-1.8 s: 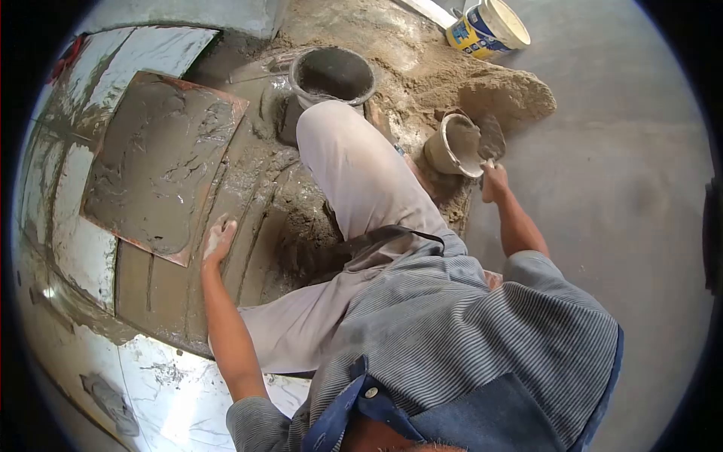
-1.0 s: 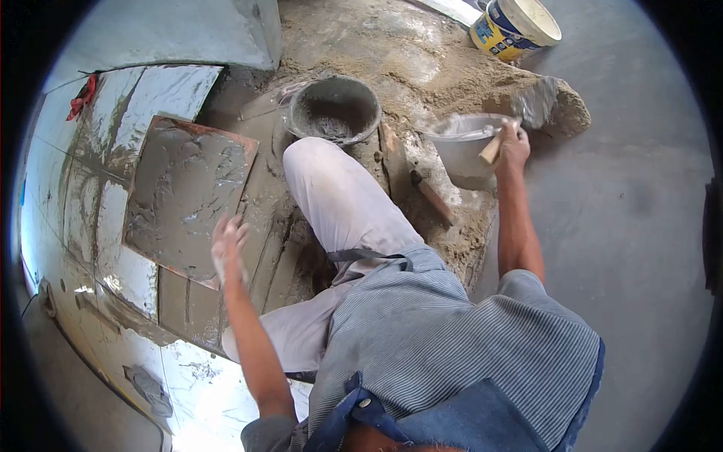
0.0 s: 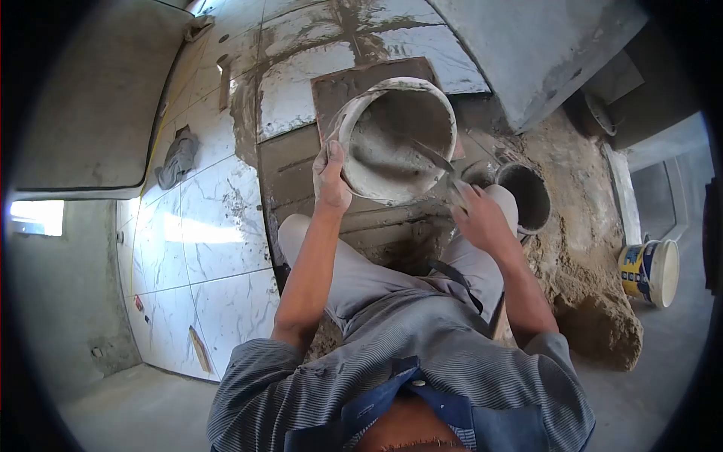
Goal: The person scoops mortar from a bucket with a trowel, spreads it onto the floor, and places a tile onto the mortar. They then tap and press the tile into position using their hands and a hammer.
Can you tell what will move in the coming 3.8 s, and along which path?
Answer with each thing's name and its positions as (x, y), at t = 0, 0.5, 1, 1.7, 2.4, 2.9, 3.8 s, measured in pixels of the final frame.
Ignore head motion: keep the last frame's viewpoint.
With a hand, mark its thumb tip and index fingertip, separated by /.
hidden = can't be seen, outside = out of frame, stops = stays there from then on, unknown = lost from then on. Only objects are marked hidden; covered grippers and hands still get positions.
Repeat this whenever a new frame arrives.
white mortar bucket: (394, 141) (388, 160) (414, 142) (463, 131) (461, 125) (453, 130) (463, 129)
wooden-handled trowel: (435, 162) (414, 149) (435, 143) (493, 145) (489, 138) (491, 150) (494, 131)
left hand: (334, 140)/(346, 121) (334, 142)/(346, 128) (365, 117)/(368, 113) (420, 100)/(420, 103) (419, 95)/(416, 98) (419, 105)/(419, 107) (427, 102)/(427, 105)
right hand: (458, 204)/(459, 180) (443, 192)/(441, 166) (470, 167)/(465, 158) (536, 173)/(525, 158) (515, 165)/(513, 149) (510, 176)/(511, 163) (522, 153)/(520, 147)

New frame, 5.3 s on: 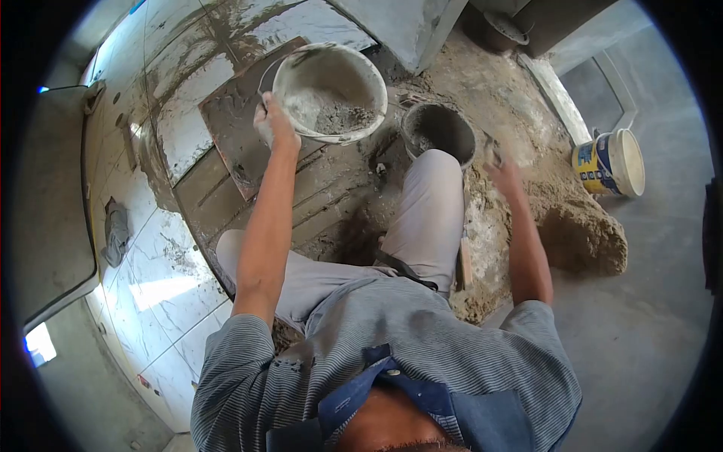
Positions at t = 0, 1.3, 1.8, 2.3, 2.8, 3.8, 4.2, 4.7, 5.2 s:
white mortar bucket: (329, 94) (504, 241) stops
wooden-handled trowel: (491, 147) (534, 258) (505, 199) (481, 158) (483, 133) (541, 166) (498, 126) (513, 140) (490, 137)
left hand: (268, 90)/(279, 91) (521, 214)/(508, 207) (409, 110)/(401, 115) (452, 105)/(453, 107) (469, 126)/(459, 126) (470, 122)/(460, 121) (470, 136)/(462, 134) (469, 126)/(466, 126) (468, 126)/(464, 126)
right hand: (484, 161)/(491, 149) (515, 264)/(524, 269) (495, 217)/(505, 212) (471, 183)/(479, 178) (492, 146)/(494, 141) (559, 192)/(553, 178) (527, 134)/(523, 122) (554, 150)/(548, 145) (525, 141)/(514, 131)

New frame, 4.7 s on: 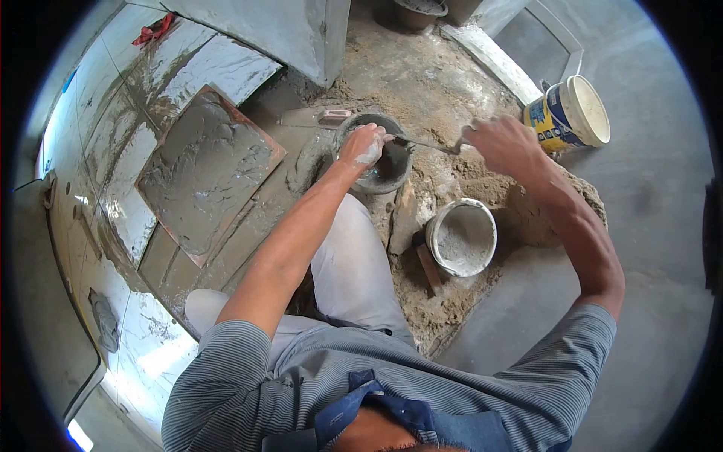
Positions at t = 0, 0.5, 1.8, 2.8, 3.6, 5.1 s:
white mortar bucket: (461, 237) (461, 237) (461, 237) (461, 237) (461, 236) (161, 272)
wooden-handled trowel: (432, 145) (409, 142) (462, 155) (401, 138) (498, 251) (180, 228)
left hand: (384, 136)/(381, 137) (383, 137)/(378, 139) (377, 139)/(374, 141) (379, 142)/(376, 142) (365, 123)/(359, 101) (144, 315)/(143, 298)
right hand: (485, 142)/(477, 136) (451, 135)/(437, 127) (475, 193)/(467, 185) (458, 150)/(445, 139) (466, 269)/(476, 269) (225, 258)/(222, 231)

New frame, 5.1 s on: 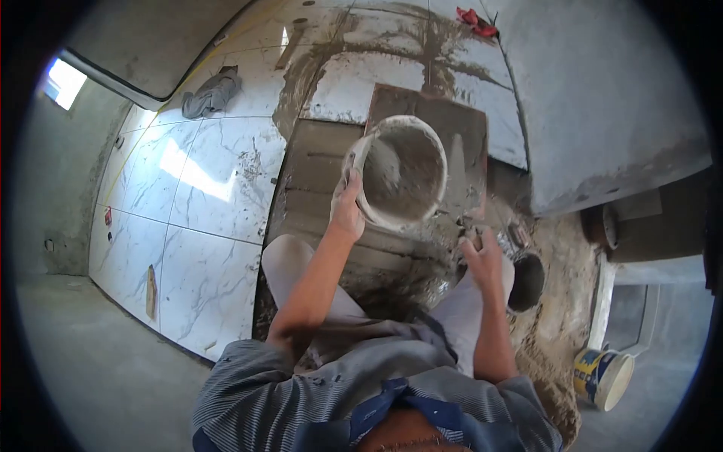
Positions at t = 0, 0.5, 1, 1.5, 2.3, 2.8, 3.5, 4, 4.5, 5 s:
white mortar bucket: (398, 173) (382, 174) (376, 177) (376, 185) (381, 181) (404, 199) (384, 187) (330, 184) (315, 186) (313, 187)
wooden-handled trowel: (459, 186) (401, 170) (378, 183) (375, 199) (418, 183) (404, 230) (403, 215) (470, 195) (432, 169) (417, 168)
left hand: (356, 168)/(365, 160) (342, 167)/(350, 158) (331, 165)/(342, 160) (331, 165)/(346, 160) (370, 180)/(367, 159) (379, 187)/(384, 166) (347, 174)/(354, 169) (285, 183)/(295, 174) (268, 191)/(279, 181) (266, 191)/(274, 182)
right hand: (463, 242)/(475, 227) (429, 216)/(429, 198) (397, 222)/(399, 209) (406, 229)/(400, 214) (427, 211)/(431, 207) (424, 246)/(420, 246) (421, 250)/(418, 248) (467, 215)/(464, 216) (429, 184)/(431, 189) (416, 182)/(416, 184)

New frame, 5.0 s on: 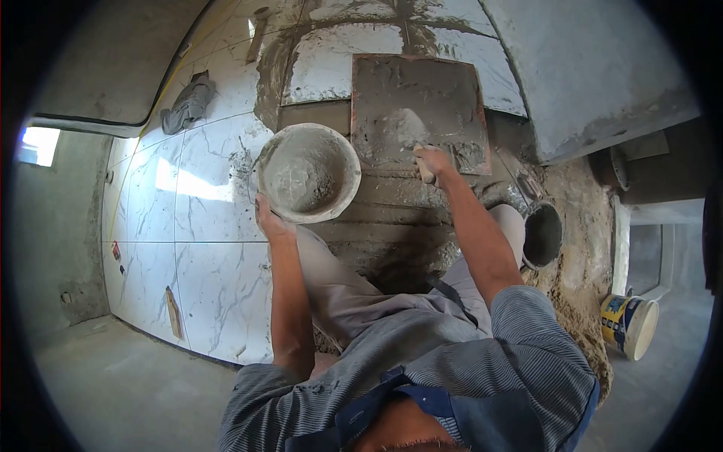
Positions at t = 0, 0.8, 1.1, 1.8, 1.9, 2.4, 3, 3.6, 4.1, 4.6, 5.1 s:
white mortar bucket: (308, 173) (315, 172) (319, 172) (358, 151) (360, 149) (377, 149) (343, 136) (339, 137) (329, 132) stops
wooden-handled trowel: (412, 133) (460, 133) (456, 100) (378, 155) (378, 163) (385, 177) (462, 122) (472, 94) (434, 88) (419, 98) (350, 148)
left hand: (259, 190)/(266, 179) (265, 186)/(273, 175) (268, 184)/(276, 174) (347, 156)/(337, 138) (348, 152)/(338, 134) (356, 147)/(355, 132) (306, 137)/(307, 130) (286, 154)/(284, 144) (273, 140)/(274, 133) (301, 133)/(291, 124) (323, 135)/(308, 117)
right hand: (413, 148)/(414, 150) (459, 143)/(459, 145) (458, 111)/(460, 110) (406, 181)/(407, 165) (399, 185)/(398, 172) (400, 199)/(392, 191) (489, 162)/(484, 149) (476, 107)/(474, 110) (441, 98)/(439, 101) (460, 120)/(450, 112) (372, 157)/(372, 153)

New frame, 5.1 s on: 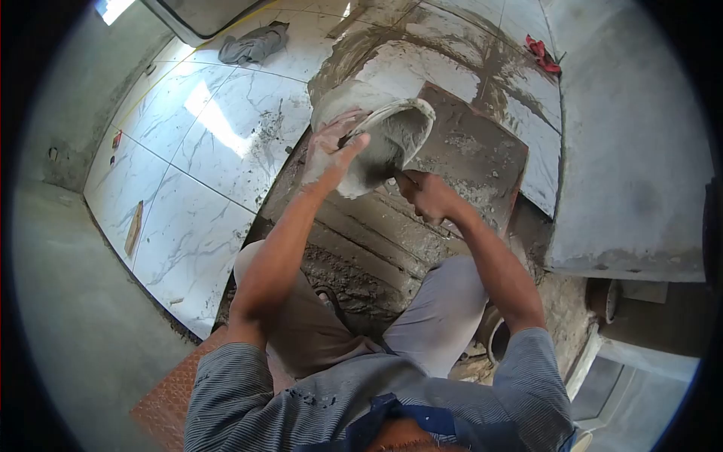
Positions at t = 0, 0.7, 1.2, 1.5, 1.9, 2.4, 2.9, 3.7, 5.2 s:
white mortar bucket: (374, 136) (377, 152) (364, 132) (361, 136) (380, 132) (475, 106) (517, 84) (529, 54) (547, 58)
wooden-handled trowel: (384, 164) (407, 175) (467, 183) (449, 154) (454, 178) (471, 178) (527, 120) (528, 84) (557, 82)
left hand: (368, 135)/(362, 110) (343, 124)/(342, 118) (323, 115)/(323, 109) (322, 116)/(322, 110) (359, 121)/(353, 102) (455, 102)/(466, 80) (523, 69)/(522, 59) (529, 51)/(540, 40) (550, 57)/(560, 52)
right hand: (402, 184)/(402, 180) (454, 212)/(441, 201) (473, 205)/(468, 202) (462, 172)/(463, 171) (477, 205)/(470, 199) (490, 205)/(484, 200) (531, 167)/(538, 145) (525, 115)/(528, 97) (551, 106)/(552, 94)

